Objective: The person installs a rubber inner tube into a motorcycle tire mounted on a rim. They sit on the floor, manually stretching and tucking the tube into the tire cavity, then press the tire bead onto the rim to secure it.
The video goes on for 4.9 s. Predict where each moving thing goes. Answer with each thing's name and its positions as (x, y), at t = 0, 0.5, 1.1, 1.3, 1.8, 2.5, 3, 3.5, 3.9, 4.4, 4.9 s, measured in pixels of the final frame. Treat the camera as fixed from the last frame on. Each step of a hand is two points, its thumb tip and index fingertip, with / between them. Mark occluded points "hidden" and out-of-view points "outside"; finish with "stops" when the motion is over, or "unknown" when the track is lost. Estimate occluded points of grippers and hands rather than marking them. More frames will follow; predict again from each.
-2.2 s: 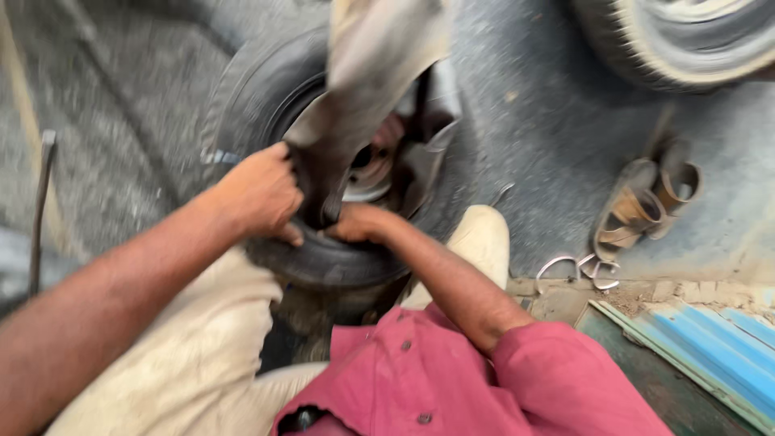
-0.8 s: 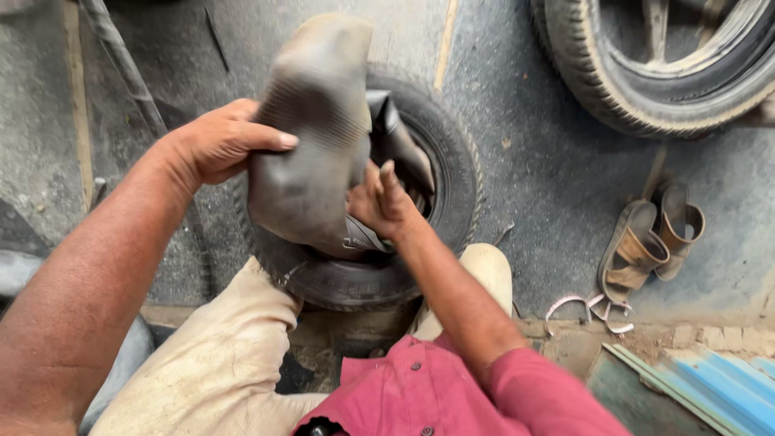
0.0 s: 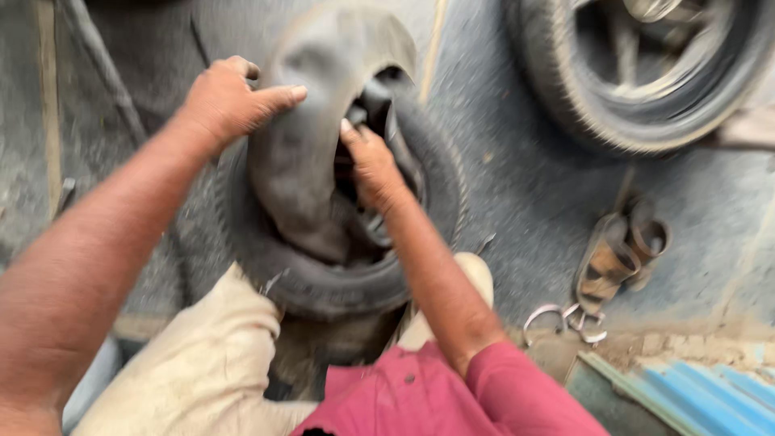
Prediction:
small black tire on silver rim: (341, 194) (341, 194) (342, 172) (338, 172) (340, 179) (349, 189) (341, 184) (348, 180) stops
gray rubber inner tube: (317, 127) (331, 136) (326, 147) (322, 146) (339, 117) (343, 121) (306, 123) (300, 113) (298, 117) (332, 116) (329, 123)
left hand: (302, 101)/(256, 74) (296, 123)/(291, 95) (314, 287)/(306, 240) (311, 291)/(302, 253) (299, 282)/(304, 243) (302, 286)/(307, 243) (328, 299)/(319, 260) (281, 111)/(235, 79) (278, 119)/(251, 88) (315, 122)/(314, 87) (294, 132)/(307, 122)
right hand: (346, 124)/(329, 128) (329, 208)/(340, 186) (337, 209)/(333, 202) (335, 222)/(331, 216) (324, 253)/(342, 244) (362, 267)/(389, 257) (348, 211)/(371, 207) (309, 205)/(303, 191) (350, 126)/(327, 123) (361, 137)/(363, 128) (337, 219)/(323, 189)

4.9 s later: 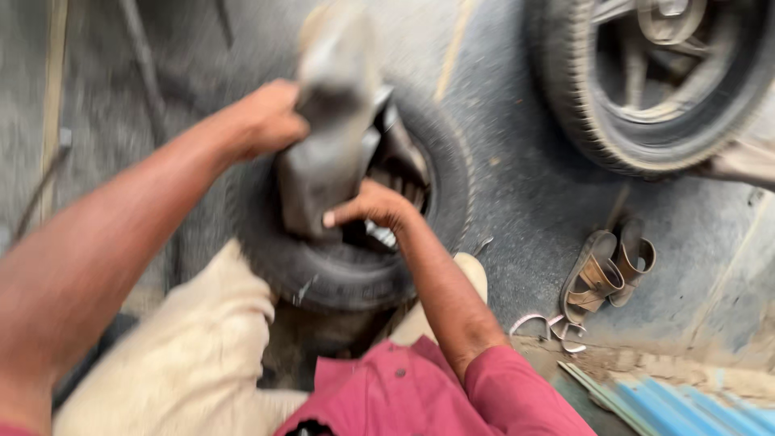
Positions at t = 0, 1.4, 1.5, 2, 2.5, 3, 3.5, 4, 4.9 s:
small black tire on silver rim: (351, 191) (343, 186) (346, 183) (346, 192) (351, 185) (346, 186) (348, 189) (346, 180) (351, 176)
gray rubber inner tube: (333, 127) (317, 164) (322, 159) (330, 167) (332, 166) (338, 165) (338, 157) (303, 146) (285, 139)
left hand: (298, 131)/(311, 123) (313, 256)/(304, 245) (312, 286)/(302, 257) (302, 302)/(302, 276) (306, 298)/(310, 265) (311, 304)/(315, 261) (311, 305)/(312, 259) (325, 302)/(328, 265) (303, 88)/(280, 65)
right hand: (329, 223)/(316, 192) (337, 250)/(342, 239) (331, 254)/(335, 241) (346, 220)/(356, 215) (327, 231)/(327, 214) (334, 259)/(344, 252) (346, 278)/(370, 273) (343, 215)/(364, 191) (300, 232)/(301, 214)

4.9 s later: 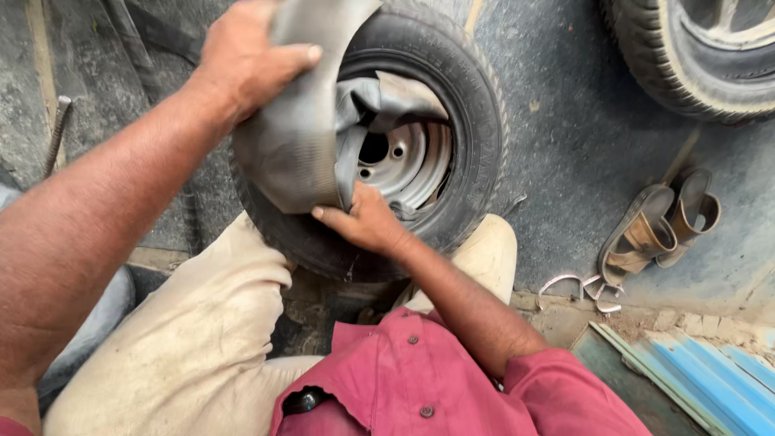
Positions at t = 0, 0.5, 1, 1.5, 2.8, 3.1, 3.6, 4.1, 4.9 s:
small black tire on silver rim: (369, 143) (369, 143) (369, 143) (369, 143) (367, 167) (356, 170) (361, 162) (380, 163) (380, 163)
gray rubber inner tube: (303, 115) (324, 121) (334, 138) (363, 136) (369, 122) (367, 116) (354, 120) (347, 122) (359, 131)
left hand: (320, 57)/(293, 28) (337, 44)/(338, 63) (358, 88)/(306, 52) (326, 120)/(315, 95) (320, 278)/(301, 230) (314, 273)/(295, 223) (304, 279)/(305, 228) (326, 196)/(287, 153) (326, 185)/(293, 156)
right hand: (323, 215)/(324, 194) (356, 110)/(335, 107) (368, 115)/(345, 117) (353, 189)/(357, 175) (349, 236)/(372, 233) (357, 247)/(390, 241) (379, 246)/(415, 233) (368, 205)/(352, 177) (358, 194)/(361, 179)

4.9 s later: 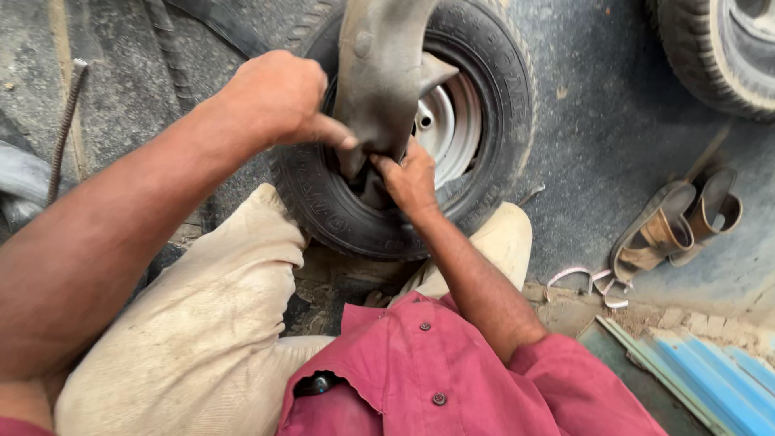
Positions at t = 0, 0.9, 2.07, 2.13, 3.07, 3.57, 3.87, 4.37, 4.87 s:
small black tire on silver rim: (402, 121) (376, 128) (388, 122) stops
gray rubber inner tube: (381, 85) (371, 84) (362, 94) (360, 91) (364, 118) (371, 119) (373, 123) (366, 126) (368, 118)
left hand: (343, 145)/(308, 112) (333, 209)/(304, 166) (350, 202)/(330, 177) (354, 167)/(318, 154) (281, 33)/(274, 48) (248, 50)/(278, 90) (250, 52)/(272, 85) (256, 49)/(270, 84) (250, 52)/(280, 81)
right hand: (373, 157)/(377, 142) (358, 204)/(354, 189) (400, 177)/(411, 160) (411, 149)/(416, 138) (350, 163)/(357, 99) (344, 152)/(328, 110) (338, 155)/(327, 101) (382, 56)/(403, 48) (356, 166)/(363, 160)

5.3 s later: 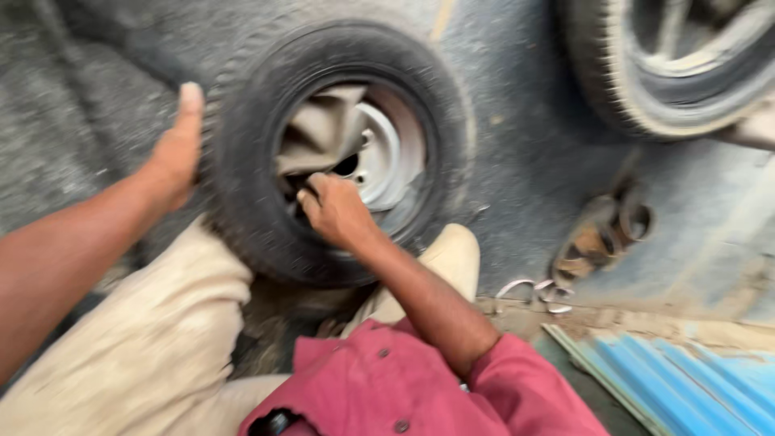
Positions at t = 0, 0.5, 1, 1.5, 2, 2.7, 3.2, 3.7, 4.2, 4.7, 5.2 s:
small black tire on silver rim: (339, 148) (357, 160) (358, 158) (354, 160) (352, 156) (356, 155) (357, 160) (356, 160) (365, 130) (361, 143) (344, 158)
gray rubber inner tube: (318, 139) (327, 171) (321, 174) (315, 172) (321, 164) (321, 169) (340, 160) stops
left hand: (190, 88)/(224, 120) (249, 65)/(258, 103) (244, 69)/(250, 115) (237, 74)/(240, 115) (235, 67)/(238, 115) (232, 71)/(238, 113) (256, 82)/(207, 74) (297, 133)/(219, 32) (300, 120)/(217, 26) (296, 137)/(208, 56) (254, 151)/(182, 109)
right hand: (309, 192)/(319, 186) (342, 180)/(332, 129) (325, 169)/(326, 122) (314, 156)/(313, 120) (359, 127)/(346, 104) (323, 104)/(330, 106) (430, 156)/(457, 136) (421, 147)/(485, 124) (421, 143)/(490, 113) (416, 151)/(481, 115) (406, 166)/(463, 125)

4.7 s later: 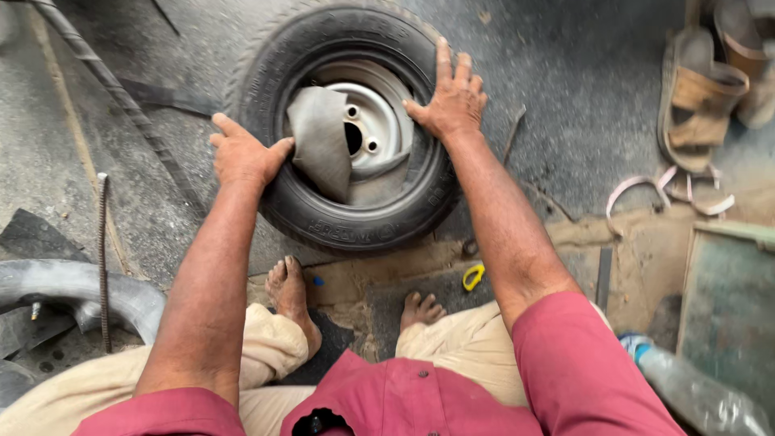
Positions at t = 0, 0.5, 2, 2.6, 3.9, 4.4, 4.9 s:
small black tire on silver rim: (349, 125) (347, 146) (356, 188) (389, 143) (391, 175) (380, 176) (383, 157)
left hand: (291, 144)/(206, 115) (264, 169)/(215, 163) (301, 250)/(305, 269) (283, 358)/(294, 378) (312, 256)/(302, 269) (277, 250)/(265, 245) (152, 195)/(112, 160)
right hand: (406, 108)/(444, 38) (406, 127)/(437, 59) (386, 102)/(420, 52) (407, 68)/(438, 26) (412, 92)/(445, 43) (403, 93)/(436, 44) (418, 89)/(443, 29)

